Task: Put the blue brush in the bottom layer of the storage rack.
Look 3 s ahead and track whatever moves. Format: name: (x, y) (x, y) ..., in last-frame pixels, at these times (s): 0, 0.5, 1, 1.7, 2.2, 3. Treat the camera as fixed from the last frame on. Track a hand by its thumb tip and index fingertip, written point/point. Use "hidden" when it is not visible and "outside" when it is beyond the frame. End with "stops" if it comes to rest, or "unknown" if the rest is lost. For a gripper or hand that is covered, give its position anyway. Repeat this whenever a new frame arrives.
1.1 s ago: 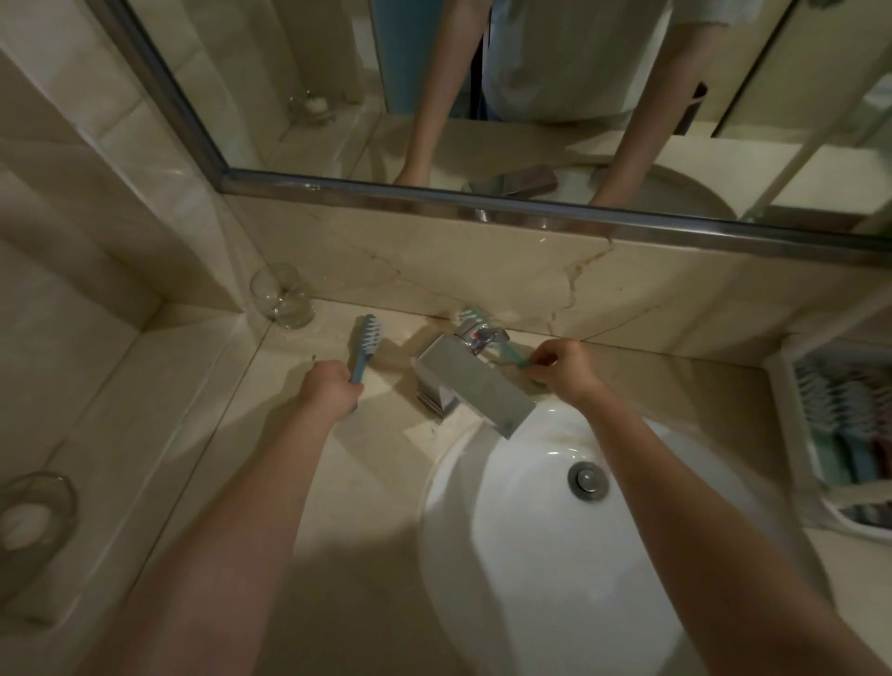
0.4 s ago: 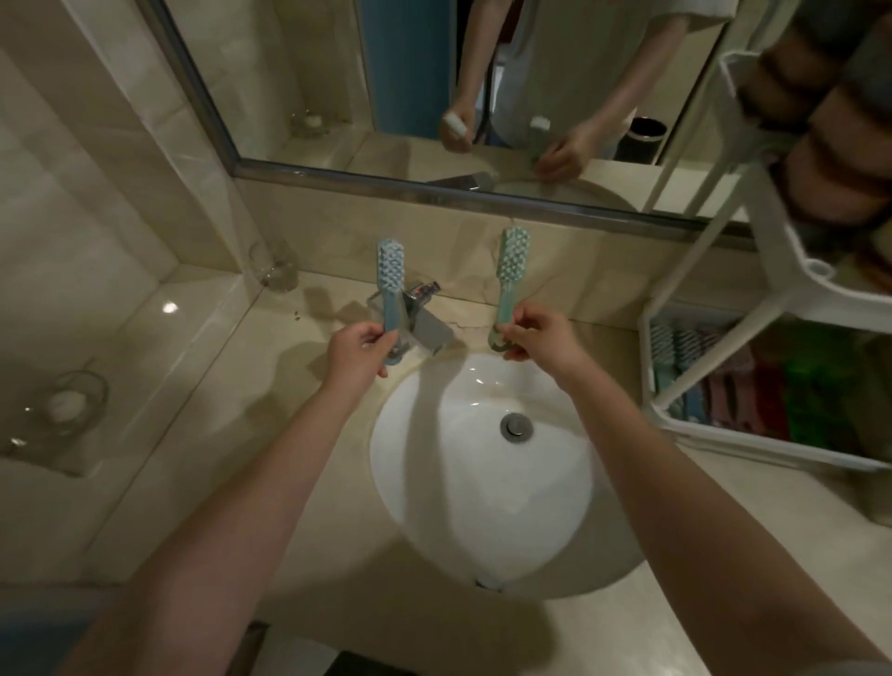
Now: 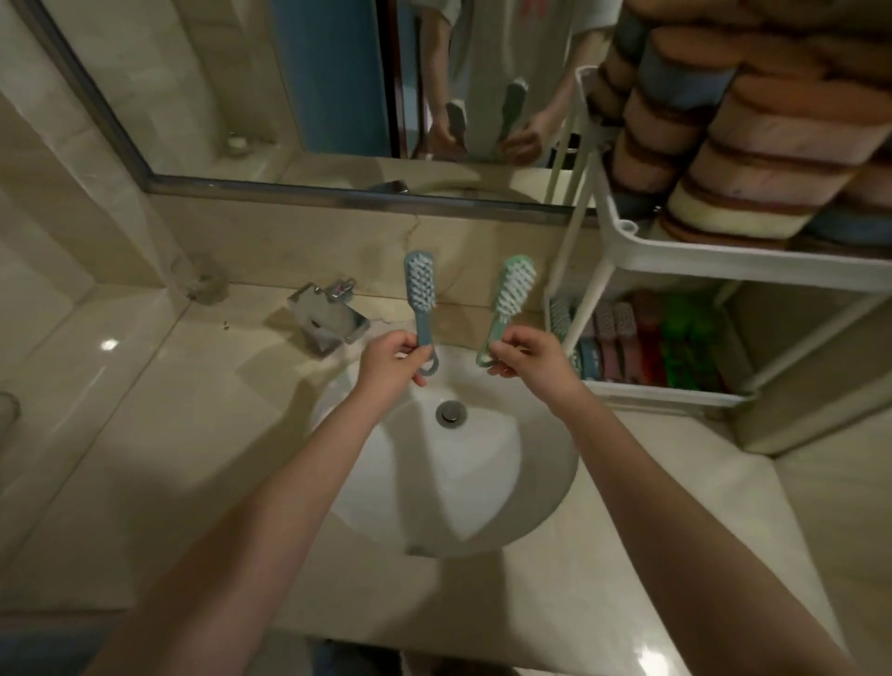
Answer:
blue brush: (422, 308) (512, 327) (519, 319) (575, 374) (638, 361) (599, 338)
pale green brush: (505, 308) (617, 353) (586, 333) (611, 327) stops
left hand: (427, 349)/(423, 353) (510, 362)/(506, 365) (518, 355)/(514, 357) (560, 409)/(557, 408) (631, 395)/(624, 399) (586, 325)/(572, 335)
right hand: (493, 345)/(500, 356) (599, 388)/(594, 399) (583, 359)/(580, 361) (598, 369)/(602, 365) (635, 374)/(642, 379) (603, 345)/(604, 357)

